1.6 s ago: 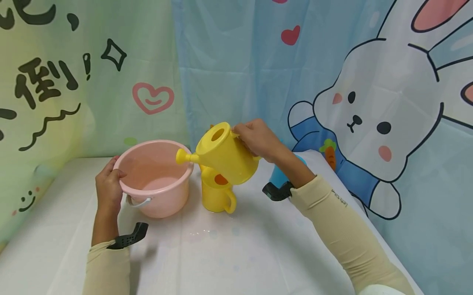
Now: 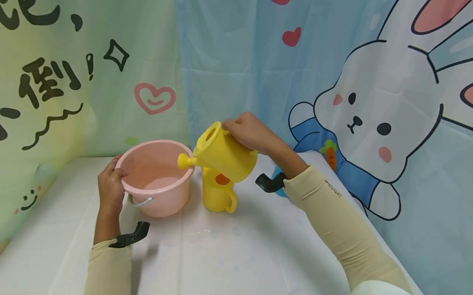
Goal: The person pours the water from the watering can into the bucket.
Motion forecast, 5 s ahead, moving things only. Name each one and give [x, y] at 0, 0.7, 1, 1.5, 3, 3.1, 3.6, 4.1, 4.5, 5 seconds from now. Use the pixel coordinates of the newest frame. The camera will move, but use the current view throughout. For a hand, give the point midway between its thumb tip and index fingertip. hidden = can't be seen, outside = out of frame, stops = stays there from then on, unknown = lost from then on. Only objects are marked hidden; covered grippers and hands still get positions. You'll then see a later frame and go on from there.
yellow watering can: [225, 152] [221, 150] [220, 150] [220, 150] [216, 150] [216, 150] [216, 149] [215, 149] [213, 147] [212, 144]
right hand: [236, 134] [233, 129] [229, 129] [228, 128] [223, 127] [222, 127] [221, 127] [220, 127] [218, 125] [214, 123]

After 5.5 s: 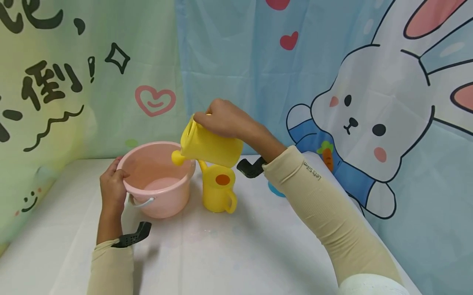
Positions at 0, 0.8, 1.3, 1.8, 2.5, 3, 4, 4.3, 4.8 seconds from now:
right hand: [213, 124] [211, 126] [209, 127] [207, 129] [208, 128] [208, 129] [209, 128] [214, 126] [237, 126]

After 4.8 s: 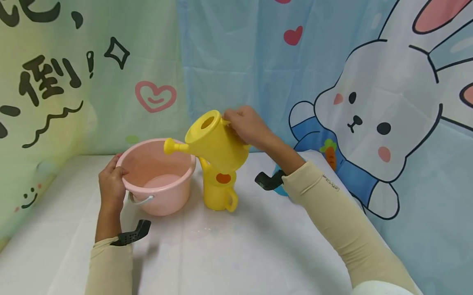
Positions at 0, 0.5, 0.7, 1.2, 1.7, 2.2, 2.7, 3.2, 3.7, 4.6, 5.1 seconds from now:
yellow watering can: [217, 143] [232, 146] [245, 143] [264, 152] [262, 172] [258, 176] [258, 179] [260, 181] [261, 183] [263, 187] [264, 188]
right hand: [238, 124] [261, 129] [276, 128] [290, 144] [280, 164] [276, 170] [278, 172] [279, 177] [281, 181] [284, 189] [285, 192]

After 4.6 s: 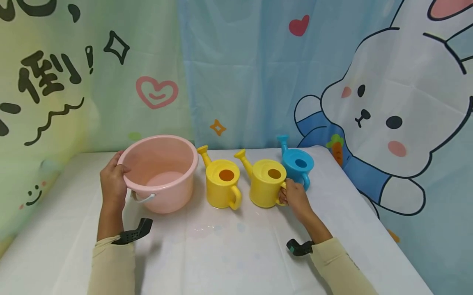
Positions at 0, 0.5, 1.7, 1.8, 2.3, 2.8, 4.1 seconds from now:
right hand: [289, 186] [291, 189] [296, 184] [300, 183] [327, 176] [321, 177] [314, 179]

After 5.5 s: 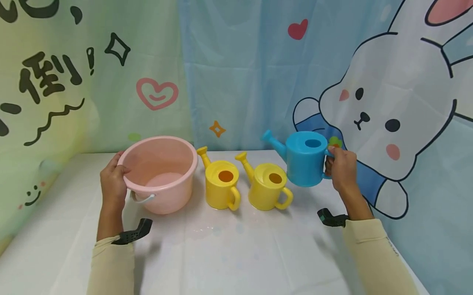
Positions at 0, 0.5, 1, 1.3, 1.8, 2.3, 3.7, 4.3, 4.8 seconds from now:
blue watering can: [306, 159] [299, 153] [276, 153] [262, 152] [246, 151] [234, 152] [224, 149] [223, 146] [221, 142]
right hand: [335, 155] [329, 147] [307, 143] [292, 140] [273, 136] [256, 135] [242, 130] [238, 126] [234, 125]

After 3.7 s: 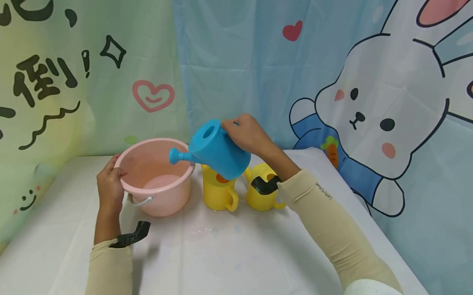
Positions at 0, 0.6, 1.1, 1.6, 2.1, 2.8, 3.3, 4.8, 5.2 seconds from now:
blue watering can: [220, 150] [220, 147] [218, 143] [218, 143] [218, 143] [216, 142] [215, 142] [213, 139] [213, 137]
right hand: [238, 131] [234, 127] [230, 126] [229, 126] [228, 125] [225, 123] [223, 123] [219, 119] [219, 118]

